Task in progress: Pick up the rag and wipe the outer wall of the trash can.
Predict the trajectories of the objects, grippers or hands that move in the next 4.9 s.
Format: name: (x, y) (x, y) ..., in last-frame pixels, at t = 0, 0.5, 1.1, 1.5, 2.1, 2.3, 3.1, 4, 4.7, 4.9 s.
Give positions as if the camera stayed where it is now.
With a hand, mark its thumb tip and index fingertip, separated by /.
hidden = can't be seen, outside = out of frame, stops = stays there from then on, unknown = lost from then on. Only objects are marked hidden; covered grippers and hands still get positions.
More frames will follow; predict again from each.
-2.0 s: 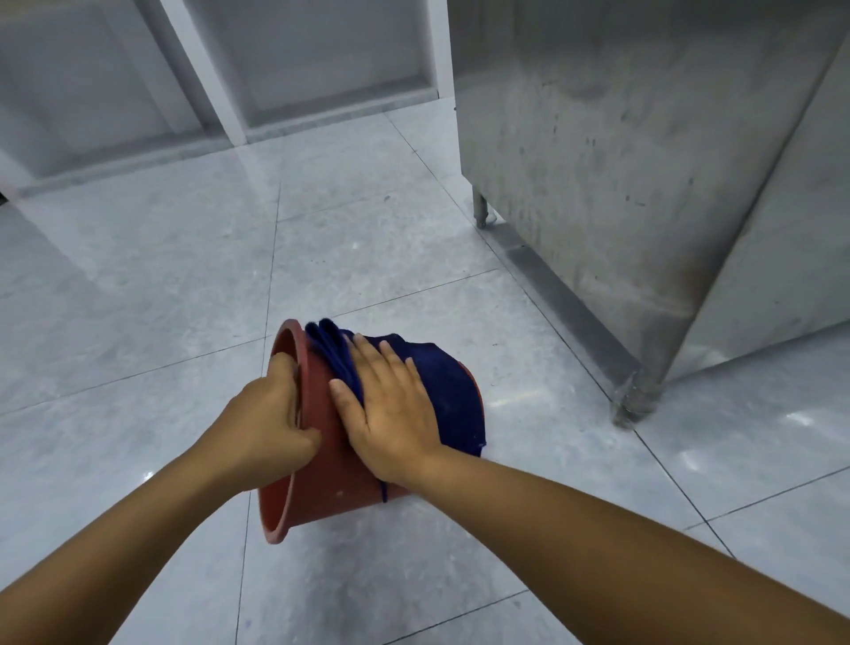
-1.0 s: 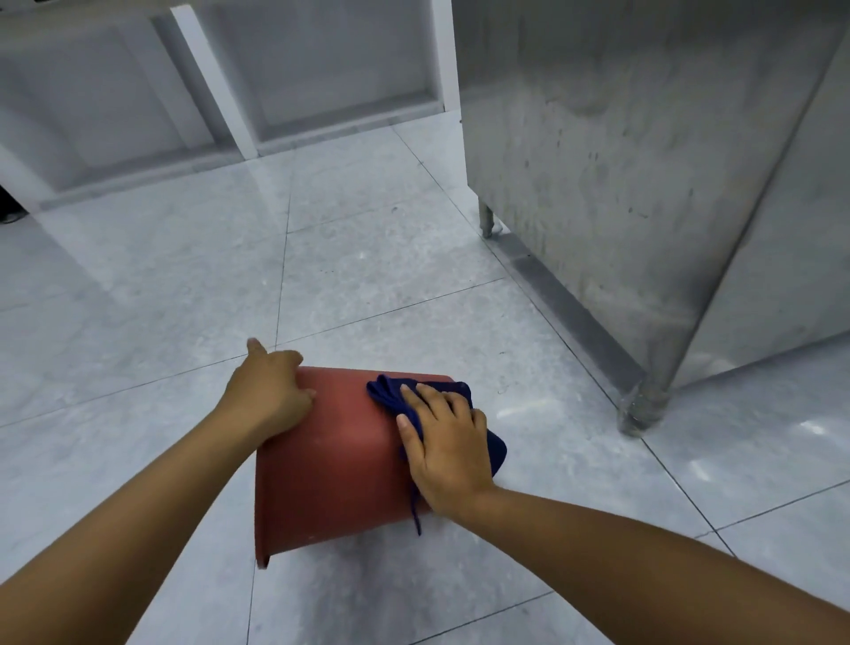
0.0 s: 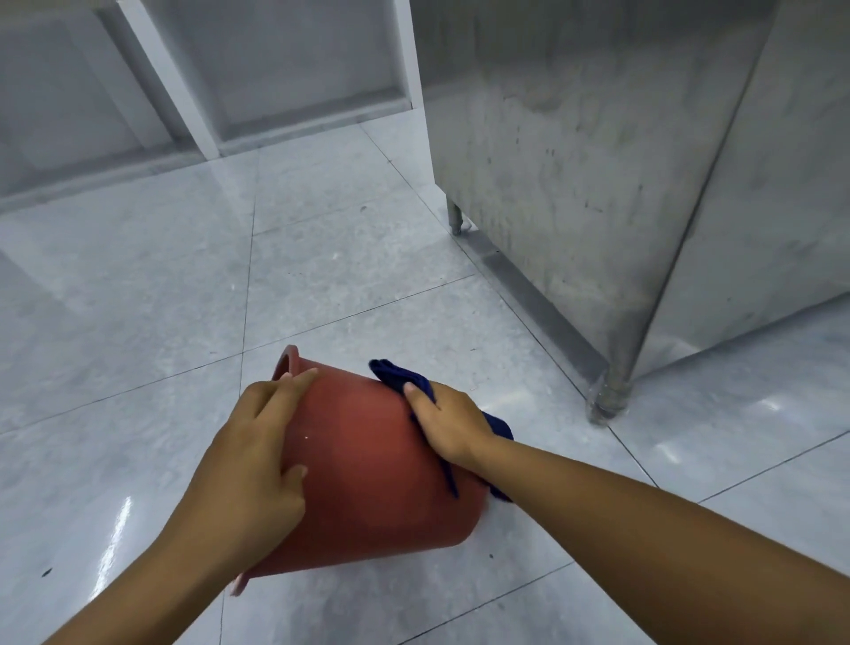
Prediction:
red plastic trash can: (359, 468) (336, 481) (361, 427) (324, 464) (335, 441) (326, 451) (328, 496) (298, 512) (330, 420) (339, 421)
dark blue rag: (445, 406) (453, 485) (423, 397) (410, 401) (440, 449) (444, 448) (389, 418) (433, 491) (414, 406) (433, 465)
left hand: (303, 466)/(318, 366) (331, 345)/(290, 361) (252, 456)/(313, 356) (282, 431)/(313, 340) (205, 514)/(261, 394) (237, 506)/(240, 385) (286, 425)/(289, 362) (268, 358)/(211, 375) (327, 379)/(302, 392) (342, 397)/(317, 406)
right hand: (405, 380)/(398, 400) (434, 396)/(419, 424) (431, 310)/(418, 327) (325, 368)/(337, 326) (406, 415)/(419, 391) (396, 419)/(407, 394) (314, 363)/(305, 345) (415, 397)/(401, 426) (370, 353)/(367, 336) (438, 376)/(417, 399)

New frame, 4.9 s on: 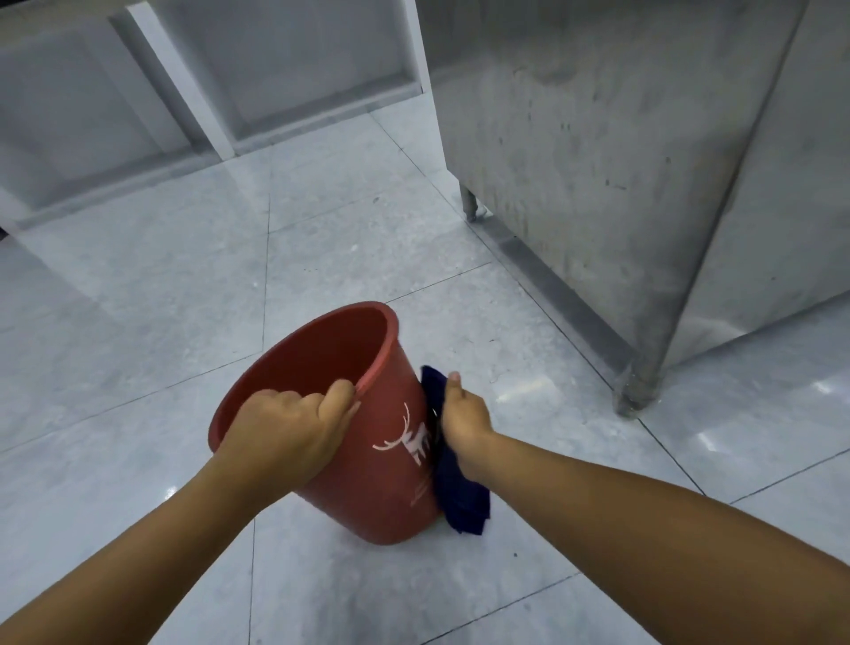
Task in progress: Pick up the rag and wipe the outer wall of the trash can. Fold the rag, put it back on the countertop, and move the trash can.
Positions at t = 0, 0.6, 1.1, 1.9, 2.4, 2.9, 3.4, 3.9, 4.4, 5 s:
dark blue rag: (452, 463) (484, 343) (488, 290) (419, 283) (464, 261) hidden hidden hidden hidden hidden
left hand: (353, 399)/(329, 408) (369, 471)/(342, 460) (448, 287)/(455, 238) (373, 234)/(384, 232) (387, 211)/(388, 210) outside unknown
right hand: (454, 372)/(434, 395) (497, 257)/(475, 301) (497, 137)/(442, 197) (466, 251)/(434, 261) (515, 204)/(510, 237) outside unknown

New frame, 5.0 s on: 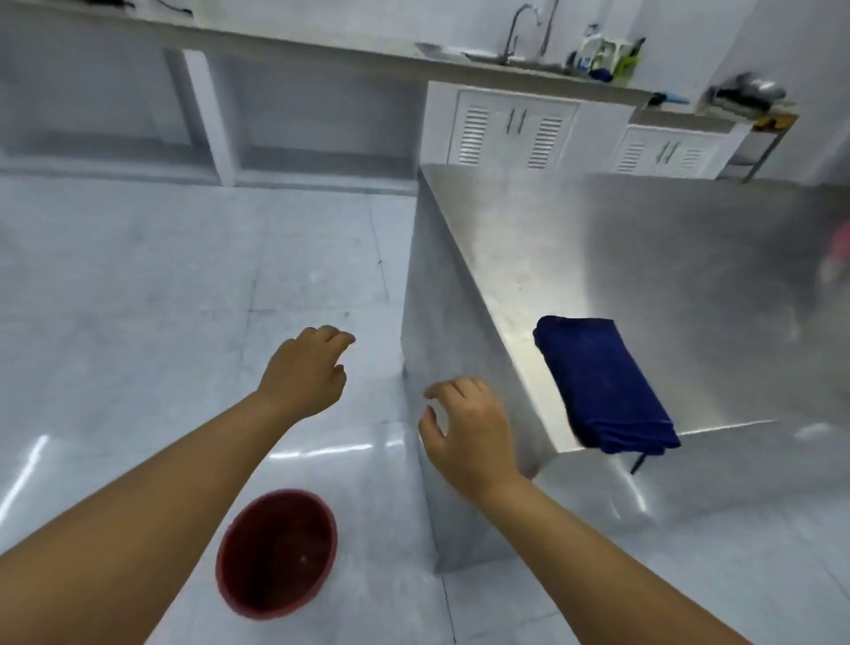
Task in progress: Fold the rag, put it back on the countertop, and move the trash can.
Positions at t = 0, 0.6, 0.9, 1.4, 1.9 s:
red plastic trash can: (276, 553) (276, 553) (270, 552) (334, 583) outside
left hand: (338, 364)/(350, 335) (220, 576)/(205, 542) (227, 597)/(225, 593) (283, 629)/(281, 617) outside
right hand: (429, 411)/(428, 398) (323, 540)/(344, 533) (317, 585)/(316, 585) (376, 637)/(367, 630) outside

